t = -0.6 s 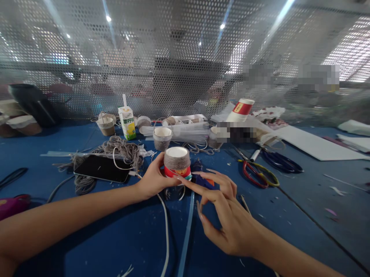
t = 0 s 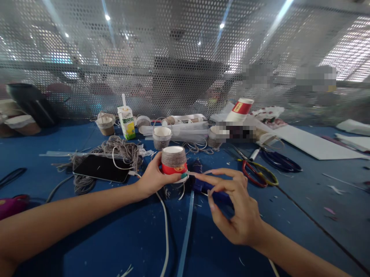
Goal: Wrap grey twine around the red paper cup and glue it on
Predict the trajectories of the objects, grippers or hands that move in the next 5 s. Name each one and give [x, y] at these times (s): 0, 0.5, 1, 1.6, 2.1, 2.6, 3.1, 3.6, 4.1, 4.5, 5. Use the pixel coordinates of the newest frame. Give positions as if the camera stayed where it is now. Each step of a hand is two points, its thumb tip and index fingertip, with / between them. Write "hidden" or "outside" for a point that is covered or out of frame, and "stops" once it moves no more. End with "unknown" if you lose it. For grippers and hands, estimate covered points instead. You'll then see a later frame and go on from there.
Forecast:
red paper cup wrapped in grey twine: [174, 163] [176, 164] [177, 164] [175, 162] [178, 164] [178, 161] [179, 162] [180, 164] [181, 168] [182, 172] [182, 171]
left hand: [185, 174]/[177, 155] [185, 176]/[178, 157] [186, 177]/[179, 157] [185, 175]/[176, 154] [183, 174]/[178, 155] [182, 168]/[177, 155] [182, 169]/[180, 156] [181, 172]/[182, 158] [184, 179]/[184, 159] [184, 184]/[184, 160] [185, 187]/[182, 159]
right hand: [215, 199]/[209, 191] [206, 199]/[196, 190] [209, 197]/[204, 194] [210, 184]/[208, 182] [223, 189]/[223, 181] [224, 205]/[220, 212] [215, 200]/[210, 199] [215, 193]/[215, 192] [217, 195]/[215, 200] [214, 198]/[210, 201] [215, 197]/[210, 200]

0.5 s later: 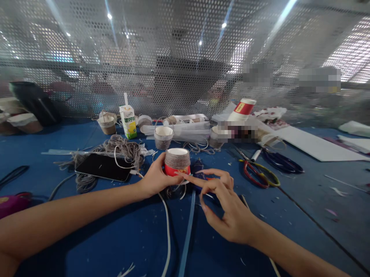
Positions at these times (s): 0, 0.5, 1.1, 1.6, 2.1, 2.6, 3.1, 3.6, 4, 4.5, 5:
red paper cup wrapped in grey twine: [177, 164] [179, 164] [176, 162] [180, 163] [180, 161] [180, 162] [182, 164] [183, 168] [184, 171] [184, 171] [184, 168]
left hand: [187, 176]/[180, 157] [188, 177]/[181, 157] [187, 175]/[178, 154] [185, 174]/[180, 155] [184, 168]/[179, 155] [184, 169]/[182, 156] [183, 172]/[184, 157] [186, 179]/[186, 159] [186, 184]/[185, 159] [187, 187]/[184, 159] [184, 179]/[186, 157]
right hand: [208, 199]/[197, 190] [211, 197]/[205, 194] [212, 184]/[210, 183] [225, 189]/[225, 181] [226, 205]/[222, 212] [217, 201]/[211, 199] [217, 193]/[217, 192] [219, 195]/[217, 201] [216, 198]/[212, 201] [216, 197]/[211, 200] [214, 197]/[208, 201]

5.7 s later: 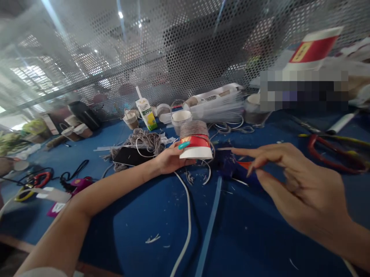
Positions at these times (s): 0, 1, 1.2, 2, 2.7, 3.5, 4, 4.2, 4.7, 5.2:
red paper cup wrapped in grey twine: [195, 141] [197, 146] [201, 153] [199, 152] [200, 159] [203, 157] [197, 153] [193, 141] [195, 144] [195, 149]
left hand: [186, 149]/[196, 143] [183, 156]/[204, 144] [188, 163]/[208, 151] [185, 160]/[205, 151] [189, 168]/[207, 153] [193, 169]/[211, 151] [188, 158]/[206, 150] [183, 141]/[201, 142] [186, 148]/[203, 143] [182, 148]/[203, 146]
right hand: [258, 166]/[254, 171] [216, 178]/[214, 163] [216, 179]/[211, 173] unknown

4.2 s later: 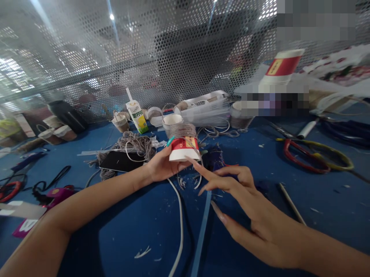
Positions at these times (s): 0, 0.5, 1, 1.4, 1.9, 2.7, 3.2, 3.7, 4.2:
red paper cup wrapped in grey twine: [184, 144] [186, 148] [186, 152] [188, 158] [190, 160] [196, 159] [190, 155] [190, 152] [192, 153]
left hand: [175, 145]/[192, 145] [177, 151]/[194, 146] [174, 151]/[194, 149] [178, 163]/[198, 153] [181, 165]/[200, 159] [184, 170]/[201, 160] [185, 175]/[203, 160] [185, 165]/[200, 155] [183, 165]/[203, 154]
right hand: [226, 206]/[207, 192] [223, 204]/[211, 190] [228, 190]/[223, 179] [230, 193]/[219, 188] [228, 193]/[217, 185] [225, 197]/[212, 186] [227, 191]/[213, 184] [228, 188]/[214, 181] [229, 191]/[217, 188]

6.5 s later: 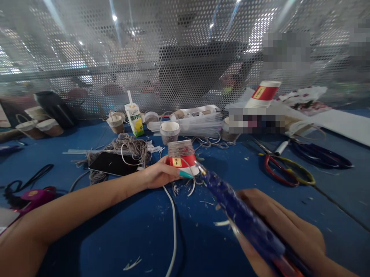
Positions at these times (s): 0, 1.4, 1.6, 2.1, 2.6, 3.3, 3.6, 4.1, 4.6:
blue hot glue gun: hidden [244, 199] [239, 206] [237, 205] [234, 205] [234, 208] [236, 209] [239, 209] [241, 211]
left hand: [183, 173]/[193, 158] [185, 174]/[192, 158] [188, 176]/[195, 160] [187, 178]/[197, 162] [188, 179]/[195, 162] [186, 181]/[193, 161] [185, 181]/[194, 165] [184, 177]/[195, 164] [183, 177]/[192, 162]

